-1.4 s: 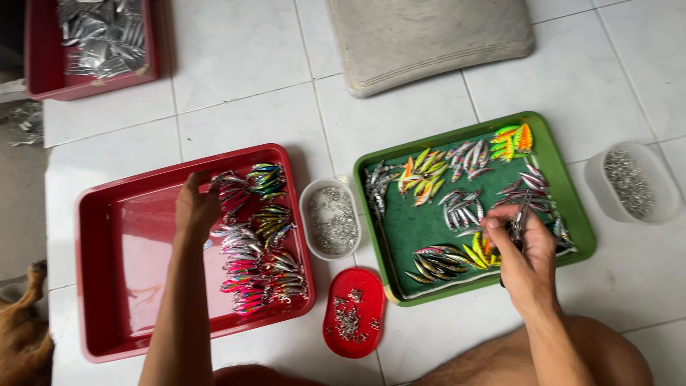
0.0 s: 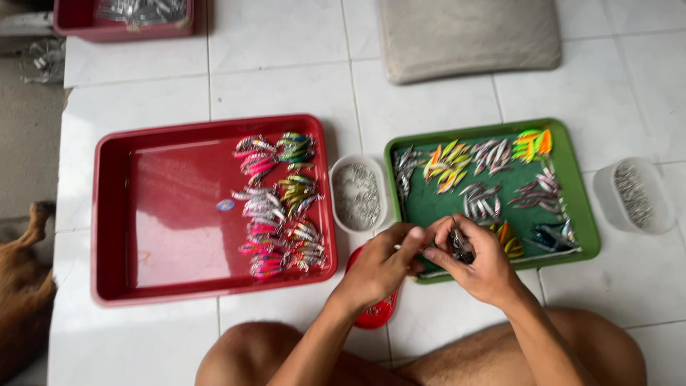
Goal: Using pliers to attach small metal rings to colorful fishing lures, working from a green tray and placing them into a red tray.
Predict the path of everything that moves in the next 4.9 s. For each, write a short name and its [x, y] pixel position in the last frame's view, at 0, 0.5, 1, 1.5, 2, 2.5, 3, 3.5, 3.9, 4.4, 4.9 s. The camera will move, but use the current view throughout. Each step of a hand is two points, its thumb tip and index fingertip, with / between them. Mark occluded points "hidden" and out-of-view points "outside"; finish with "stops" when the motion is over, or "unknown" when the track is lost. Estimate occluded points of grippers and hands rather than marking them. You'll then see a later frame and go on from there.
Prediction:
black-handled metal pliers: [459, 242] [423, 300] [422, 318] [431, 307] [441, 294] [443, 286] [397, 292] [385, 290] [391, 297] [381, 283] [429, 288]
pink and silver striped lure: hidden [370, 199] [370, 214] [369, 230] [369, 248] [362, 246] [321, 208] [334, 215] [337, 216] [339, 217] [360, 232]
small metal ring with hook: hidden hidden hidden [396, 282] [405, 269] [406, 265] hidden hidden hidden hidden hidden
left hand: [422, 238]/[426, 246] [373, 199]/[386, 205] [372, 210]/[381, 203] [392, 254]/[393, 246] [394, 259]/[410, 264] [397, 264]/[402, 271] [355, 202]/[355, 204] [368, 211]/[367, 215] [370, 214]/[373, 212] [371, 216]/[374, 213] [370, 244]/[382, 237]
right hand: [428, 254]/[440, 246] [426, 333]/[421, 291] [417, 337]/[418, 314] [433, 337]/[420, 302] [444, 321]/[437, 283] [446, 321]/[436, 277] [393, 317]/[387, 281] [373, 303]/[378, 284] [381, 314]/[379, 296] [369, 296]/[380, 297] [438, 311]/[419, 282]

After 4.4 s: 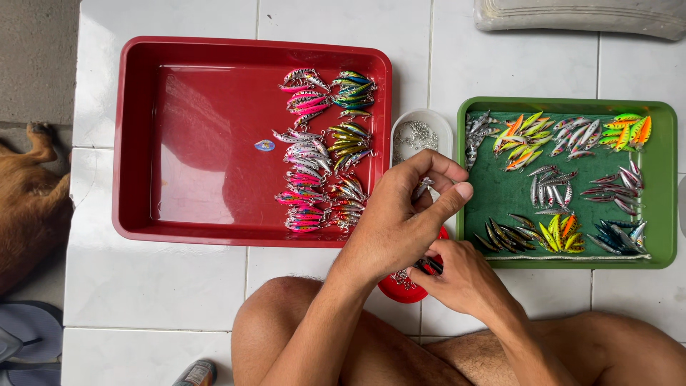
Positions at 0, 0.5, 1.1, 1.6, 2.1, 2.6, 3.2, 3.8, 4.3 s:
black-handled metal pliers: [428, 264] [488, 278] [513, 281] [503, 237] [552, 252] [562, 251] [574, 270] [562, 277] [506, 263]
pink and silver striped lure: [421, 188] [436, 208] [432, 204] [458, 221] [468, 224] [475, 226] [473, 230] [464, 225] [471, 212]
small metal ring with hook: hidden hidden hidden [486, 246] [505, 241] [513, 245] [516, 252] [508, 247] [516, 222]
left hand: [467, 193]/[465, 190] [447, 224]/[461, 218] [463, 231]/[479, 211] [480, 240]/[515, 234] [518, 248]/[515, 252] [529, 249]/[526, 255] [518, 247]/[529, 249] [509, 250]/[510, 251] [517, 231]/[521, 229]
right hand: [413, 275]/[423, 278] [498, 305]/[474, 270] [514, 310]/[487, 264] [485, 258]/[481, 240] [506, 253]/[520, 250] [516, 256]/[532, 250] [531, 260]/[554, 260] [540, 266]/[537, 256] [520, 276]/[478, 269]

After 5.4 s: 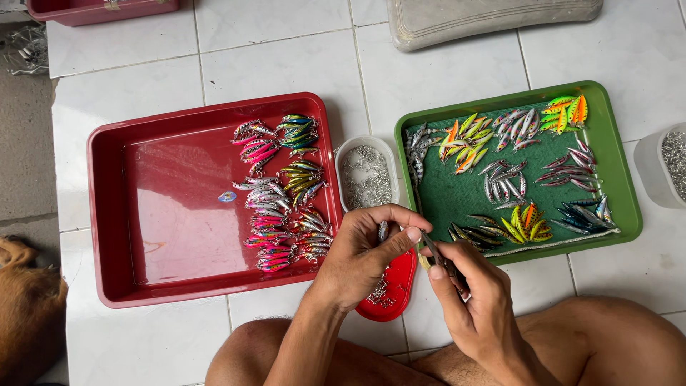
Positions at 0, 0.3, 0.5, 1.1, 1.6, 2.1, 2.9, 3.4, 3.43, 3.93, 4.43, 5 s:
black-handled metal pliers: [447, 267] [431, 269] [430, 267] [430, 269] [431, 269] [433, 270] [463, 231] [450, 236] [446, 238] [432, 245] stops
pink and silver striped lure: [383, 231] [380, 230] [381, 231] [384, 231] [385, 231] [385, 231] [426, 231] [407, 222] [406, 219] [401, 230] [405, 232] [407, 235]
small metal ring with hook: [422, 231] [421, 230] [421, 230] [424, 232] [426, 233] [428, 230] [457, 195] [436, 207] [433, 209] [421, 217] stops
left hand: [422, 235]/[432, 234] [420, 233]/[430, 234] [420, 235]/[431, 236] [422, 237]/[434, 240] [424, 237]/[435, 240] [422, 234]/[432, 224] [431, 240]/[434, 227] [410, 231]/[419, 227] [406, 229]/[416, 225] [409, 226]/[419, 224] [410, 230]/[417, 226] [412, 235]/[421, 227]
right hand: [437, 275]/[423, 263] [443, 274]/[413, 288] [443, 274]/[412, 286] [443, 275]/[416, 288] [444, 277]/[414, 288] [448, 274]/[416, 289] [472, 231]/[446, 243] [454, 242]/[440, 260] [450, 244]/[438, 264] [435, 253]/[429, 271] [437, 255]/[427, 270] [443, 257]/[429, 275]

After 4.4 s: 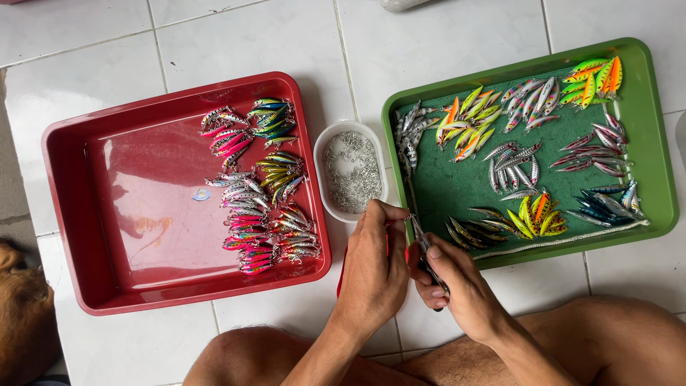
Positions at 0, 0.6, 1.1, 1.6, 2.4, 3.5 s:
black-handled metal pliers: [424, 249] [425, 244] [437, 256] [424, 243] [418, 243] [428, 270]
pink and silver striped lure: [389, 236] [390, 241] [394, 224] hidden hidden [350, 214]
left hand: [395, 234]/[403, 229] [395, 241]/[406, 231] [392, 245]/[402, 236] [396, 246]/[396, 238] [393, 244]/[399, 234] [350, 232]/[361, 202]
right hand: [428, 256]/[417, 272] [436, 258]/[421, 277] [441, 254]/[427, 282] [423, 260]/[421, 271] [425, 258]/[423, 273] [434, 289]/[438, 272]

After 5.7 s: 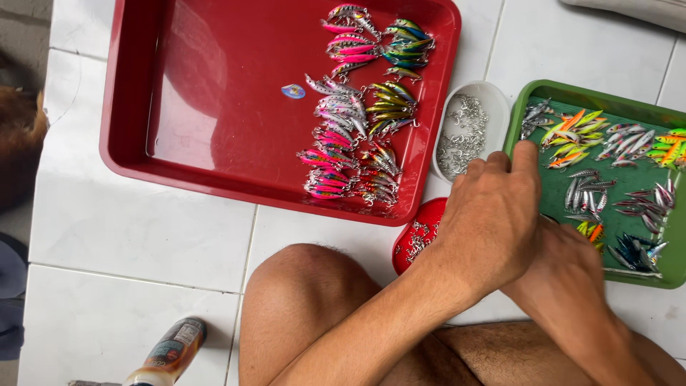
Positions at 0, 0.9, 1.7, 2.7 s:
black-handled metal pliers: hidden [534, 260] [570, 284] [597, 256]
pink and silver striped lure: hidden [512, 196] [551, 222] [538, 219]
small metal ring with hook: hidden [497, 243] [553, 264] [567, 241]
left hand: [527, 222]/[523, 182] [505, 214]/[520, 183] [573, 263]/[593, 222] [571, 245]/[573, 240]
right hand: [497, 254]/[502, 246] [519, 273]/[520, 253] [579, 305]/[558, 292] [572, 254]/[587, 237]

